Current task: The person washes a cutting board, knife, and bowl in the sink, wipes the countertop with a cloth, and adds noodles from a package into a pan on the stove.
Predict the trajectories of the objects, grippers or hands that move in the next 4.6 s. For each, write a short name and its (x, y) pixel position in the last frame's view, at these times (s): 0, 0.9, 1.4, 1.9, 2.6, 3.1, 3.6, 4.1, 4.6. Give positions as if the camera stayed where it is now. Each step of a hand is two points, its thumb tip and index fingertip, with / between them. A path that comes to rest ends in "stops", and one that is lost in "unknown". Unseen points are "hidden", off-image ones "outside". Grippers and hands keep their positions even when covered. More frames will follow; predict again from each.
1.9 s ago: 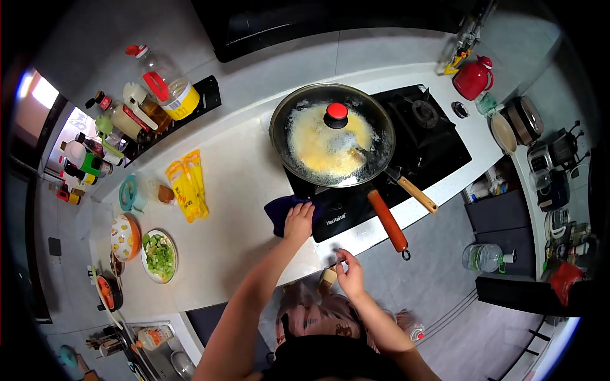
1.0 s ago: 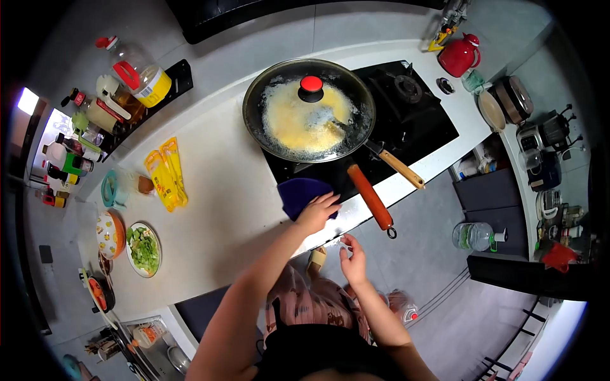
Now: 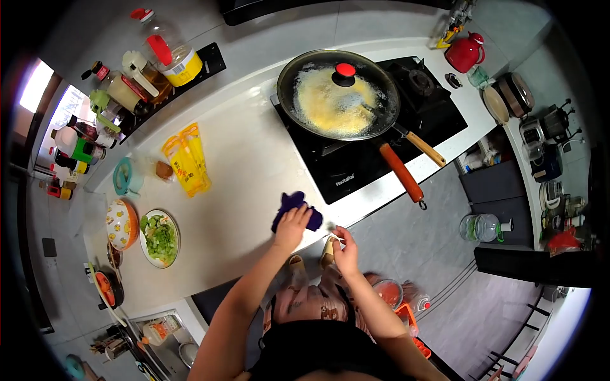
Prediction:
dark purple cloth: (296, 211) (273, 229) (233, 231) (204, 250) (254, 251) (269, 246) (313, 219) (337, 216) (351, 234)
left hand: (302, 223)/(308, 211) (273, 239)/(281, 226) (233, 230)/(226, 215) (204, 253)/(199, 240) (260, 257)/(247, 242) (282, 252)/(268, 233) (319, 226)/(321, 211) (344, 227)/(349, 211) (357, 232)/(348, 223)
right hand: (336, 241)/(337, 228) (305, 254)/(305, 242) (299, 256)/(298, 245) (293, 263)/(290, 251) (307, 261)/(305, 249) (326, 257)/(325, 245) (350, 251)/(349, 239) (366, 254)/(366, 243) (374, 253)/(372, 244)

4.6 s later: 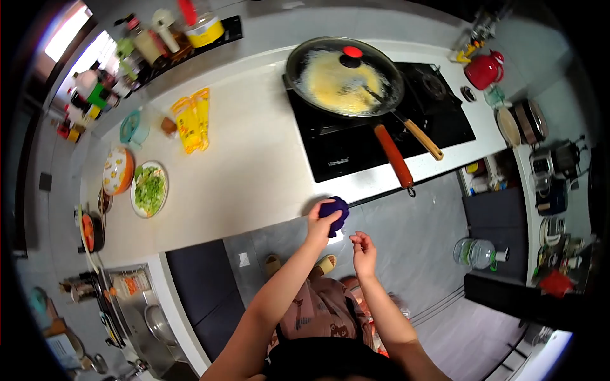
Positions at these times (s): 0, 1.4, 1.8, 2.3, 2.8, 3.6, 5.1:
dark purple cloth: (334, 214) (165, 322) (156, 325) (161, 323) (154, 328) (167, 322) (152, 323)
left hand: (340, 213)/(333, 202) (169, 322)/(161, 321) (152, 324)/(153, 324) (155, 326)/(154, 327) (157, 331)/(156, 332) (162, 327)/(165, 328) (153, 323)/(149, 322)
right hand: (356, 243)/(356, 233) (165, 319)/(159, 319) (152, 319)/(159, 322) (157, 315)/(160, 309) (157, 329)/(151, 332) (161, 316)/(161, 312) (146, 317)/(152, 321)

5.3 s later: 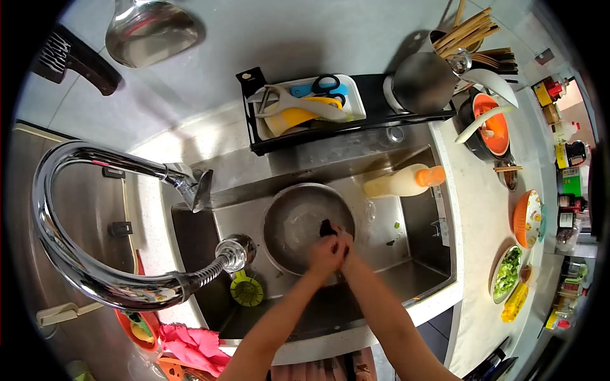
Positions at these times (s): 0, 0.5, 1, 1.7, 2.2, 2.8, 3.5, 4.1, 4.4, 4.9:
dark purple cloth: (330, 234) (315, 225) (323, 260) (331, 279) (332, 280) (325, 290) (236, 290) (239, 293) (225, 285) (181, 270)
stainless steel bowl: (308, 230) (308, 230) (308, 230) (308, 230) (308, 230) (308, 230) (303, 246) (341, 237) (344, 231) (285, 235)
chrome faucet lever: (203, 190) (203, 190) (203, 190) (203, 190) (203, 190) (203, 190) (203, 190) (203, 190) (203, 190) (178, 234)
left hand: (343, 240)/(338, 243) (310, 230)/(307, 213) (308, 252)/(304, 250) (322, 262)/(330, 262) (334, 289)/(330, 275) (329, 281)/(333, 273) (247, 288)/(241, 284) (252, 295)/(244, 285) (237, 282)/(226, 270) (208, 268)/(202, 244)
right hand: (336, 227)/(327, 222) (327, 247)/(332, 225) (331, 254)/(327, 250) (344, 292)/(339, 268) (335, 286)/(340, 283) (318, 285)/(323, 297) (339, 272)/(331, 276) (323, 279)/(296, 280) (352, 276)/(343, 269) (287, 264)/(276, 258)

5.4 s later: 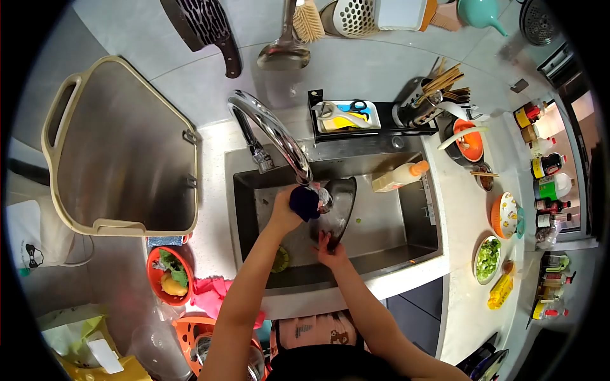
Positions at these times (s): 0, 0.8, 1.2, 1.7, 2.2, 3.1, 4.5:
dark purple cloth: (304, 202) (297, 203) (288, 162) (293, 230) (268, 358) (284, 369) (446, 380)
stainless steel bowl: (334, 211) (328, 214) (364, 204) (389, 208) (297, 284) (223, 354) (223, 354)
chrome faucet lever: (274, 169) (274, 169) (265, 160) (277, 157) stops
left hand: (318, 203)/(315, 192) (310, 199)/(304, 189) (282, 166)/(278, 155) (293, 241)/(283, 235) (267, 364)/(259, 366) outside/(279, 375) (458, 373)/(461, 371)
right hand: (332, 235)/(322, 232) (348, 235)/(359, 214) (375, 235)/(371, 210) (413, 232)/(426, 215) (342, 316)/(341, 295) (293, 378)/(289, 368) outside

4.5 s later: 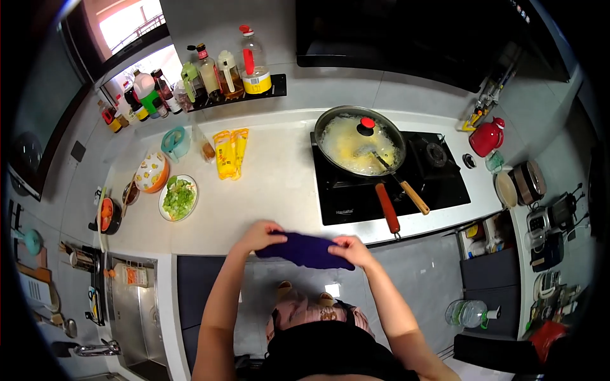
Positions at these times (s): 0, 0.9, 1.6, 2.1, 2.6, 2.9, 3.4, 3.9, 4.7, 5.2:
dark purple cloth: (305, 251) (297, 229) stops
glass lid with red knob: (360, 138) (362, 127) (295, 130) (100, 248) (86, 234) (79, 206) (79, 201) stops
left hand: (282, 240)/(280, 236) (348, 140)/(353, 133) (287, 139)/(290, 133) (118, 265)/(106, 253) (107, 271)/(97, 262) (93, 236)/(88, 228) (91, 228)/(88, 221) (97, 240)/(94, 233) (138, 232)/(137, 226) (189, 202)/(190, 196)
right hand: (329, 251)/(328, 246) (361, 132)/(369, 122) (290, 124)/(298, 113) (106, 234)/(112, 226) (94, 233)/(95, 236) (85, 207)/(85, 207) (83, 199)/(88, 199) (82, 201)/(89, 198) (130, 212)/(131, 209) (237, 168)/(246, 164)

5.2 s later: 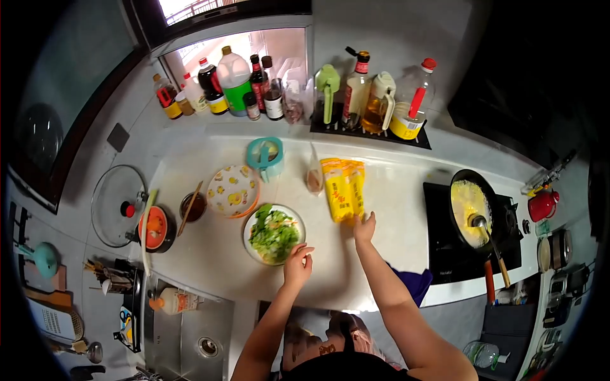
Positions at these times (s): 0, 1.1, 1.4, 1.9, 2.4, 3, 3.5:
yellow noodle package: (338, 190) (419, 225) (439, 187) (480, 179) (481, 161) (435, 180) (439, 181)
metal ladle with wooden handle: (496, 250) (496, 250) (495, 247) (501, 249) (499, 242) (490, 235) (492, 230)
left hand: (309, 255)/(312, 248) (429, 214)/(425, 209) (461, 181)/(453, 173) (509, 182)/(501, 171) (516, 174)/(509, 163) (469, 186)/(456, 177) (470, 189)/(458, 180)
right hand: (358, 214)/(366, 210) (457, 257)/(456, 252) (500, 267)/(507, 259) (506, 273)/(510, 273) (505, 267)/(509, 265) (501, 257)/(504, 251) (503, 255)/(506, 250)

